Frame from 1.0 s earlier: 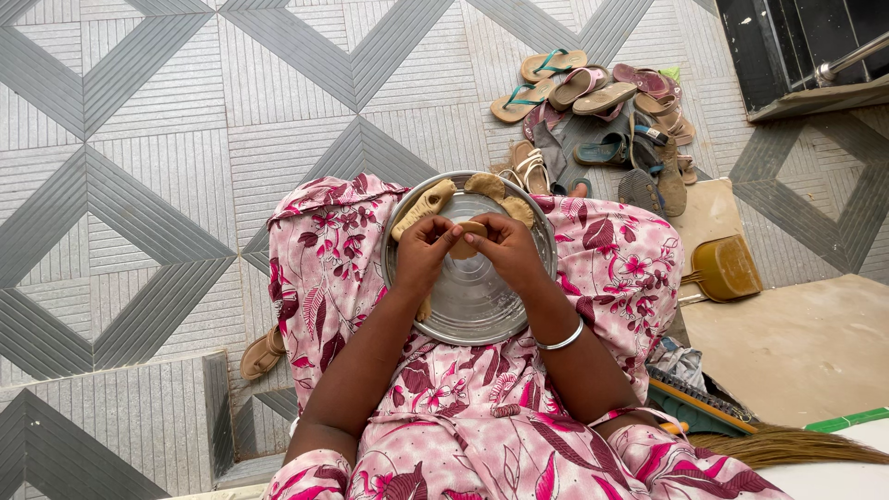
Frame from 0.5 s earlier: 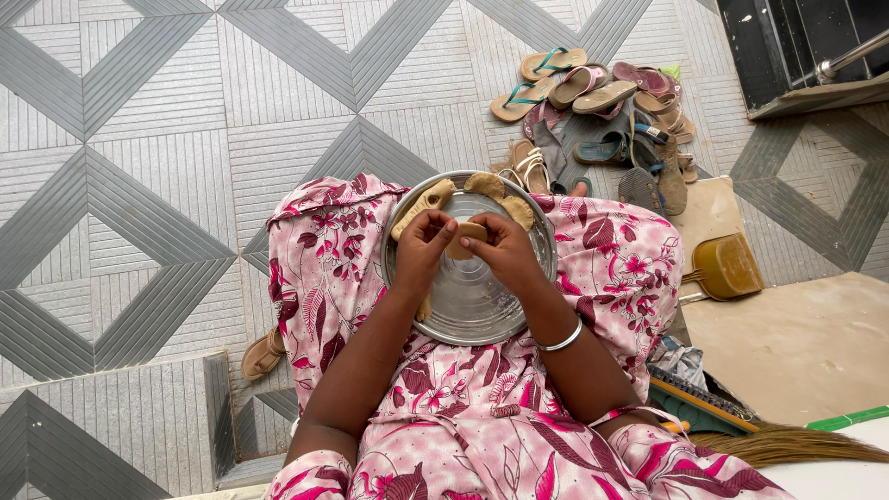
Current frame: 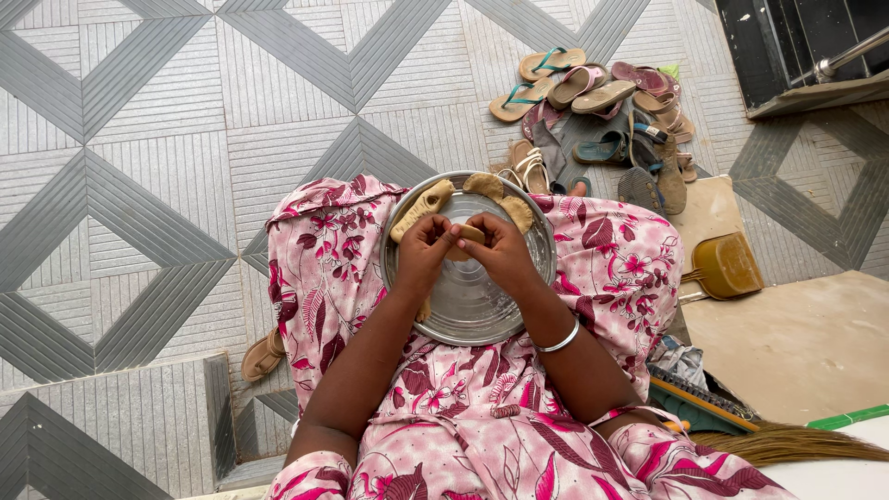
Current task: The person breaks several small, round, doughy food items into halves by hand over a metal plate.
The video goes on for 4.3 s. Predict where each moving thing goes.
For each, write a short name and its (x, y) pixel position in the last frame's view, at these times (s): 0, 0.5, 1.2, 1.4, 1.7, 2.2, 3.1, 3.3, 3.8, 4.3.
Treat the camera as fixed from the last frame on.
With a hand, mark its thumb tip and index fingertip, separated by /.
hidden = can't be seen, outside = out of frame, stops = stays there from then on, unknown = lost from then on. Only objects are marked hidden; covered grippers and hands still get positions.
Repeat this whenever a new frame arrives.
small round flat dough piece: (464, 240) (469, 222) (461, 232) (461, 235) (465, 227) (465, 227) (467, 235) (466, 235) (467, 239) (464, 248)
right hand: (461, 242)/(463, 233) (476, 229)/(490, 215) (466, 233)/(465, 222) (470, 230)/(470, 219) (474, 233)/(482, 214) (472, 227)/(471, 221) (476, 221)/(472, 223) (473, 222)/(471, 226) (475, 224)/(475, 231) (470, 231)/(471, 232)

